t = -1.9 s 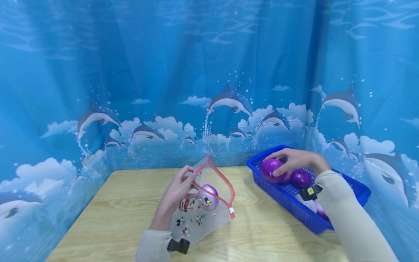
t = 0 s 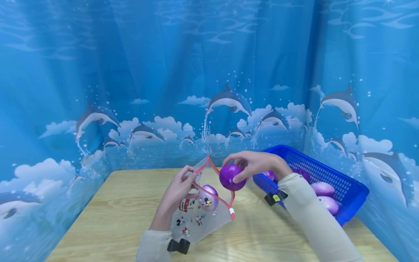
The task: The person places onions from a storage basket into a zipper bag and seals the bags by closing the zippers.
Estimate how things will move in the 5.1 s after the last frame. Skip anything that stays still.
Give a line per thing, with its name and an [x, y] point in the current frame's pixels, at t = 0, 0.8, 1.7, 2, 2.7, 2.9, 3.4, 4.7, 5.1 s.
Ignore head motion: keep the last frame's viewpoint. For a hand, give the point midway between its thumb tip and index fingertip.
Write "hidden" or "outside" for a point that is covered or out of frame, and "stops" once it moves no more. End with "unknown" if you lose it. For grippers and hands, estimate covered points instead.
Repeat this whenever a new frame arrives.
dark purple onion: [232, 177] [222, 183] [213, 191] [209, 199] stops
right hand: [227, 174] [217, 181] [216, 186] [214, 192] [221, 185] [230, 178] [256, 168] [266, 176] [267, 176]

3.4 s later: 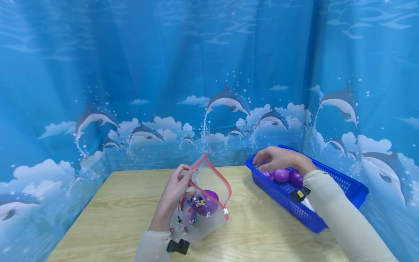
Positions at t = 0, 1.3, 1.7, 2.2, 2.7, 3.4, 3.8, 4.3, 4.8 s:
pale pink-purple onion: [266, 175] [266, 175] [266, 174] [265, 174] [265, 174] [270, 167] [269, 165] [266, 164] [263, 165]
right hand: [256, 168] [266, 176] [267, 176] [263, 174] [265, 177] [267, 164] [266, 161] [263, 160] [258, 161]

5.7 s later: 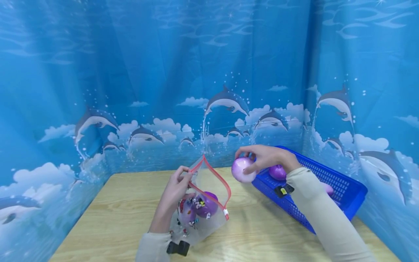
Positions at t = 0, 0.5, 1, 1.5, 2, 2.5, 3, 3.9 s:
pale pink-purple onion: [244, 170] [231, 174] [223, 177] [213, 178] [209, 183] [208, 186] [206, 188] [205, 200]
right hand: [239, 167] [224, 172] [217, 174] [208, 177] [205, 180] [210, 181] [208, 184] [209, 192]

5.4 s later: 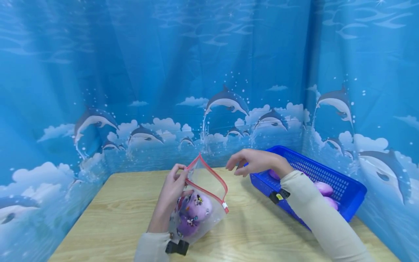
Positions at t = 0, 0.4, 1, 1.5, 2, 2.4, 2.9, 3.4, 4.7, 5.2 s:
magenta-purple onion: [276, 174] [276, 174] [276, 174] [279, 171] [278, 171] [276, 171] [274, 173] [273, 173] [277, 170] [274, 165]
right hand: [230, 173] [249, 168] [270, 168] [275, 168] [278, 171] [277, 172] [274, 173] [271, 174] [274, 171] [272, 166]

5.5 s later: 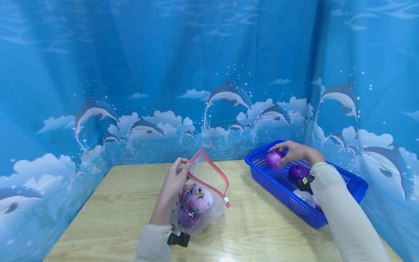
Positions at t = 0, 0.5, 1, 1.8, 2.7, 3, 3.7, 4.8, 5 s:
magenta-purple onion: [275, 159] [271, 157] [262, 157] [250, 160] [231, 167] [227, 169] [221, 174] [211, 180] [210, 181]
right hand: [272, 159] [267, 157] [259, 157] [248, 160] [229, 170] [224, 173] [219, 177] [210, 181] [209, 178]

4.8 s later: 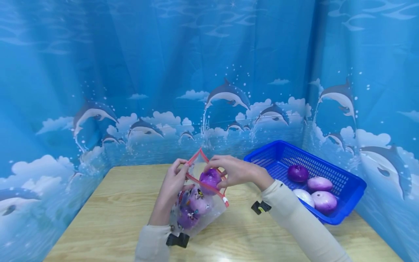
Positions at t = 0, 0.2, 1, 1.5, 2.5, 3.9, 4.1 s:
magenta-purple onion: [210, 180] [209, 181] [207, 182] [206, 185] [199, 199] stops
right hand: [209, 182] [208, 179] [208, 178] [205, 182] [209, 190] [261, 162] [271, 164]

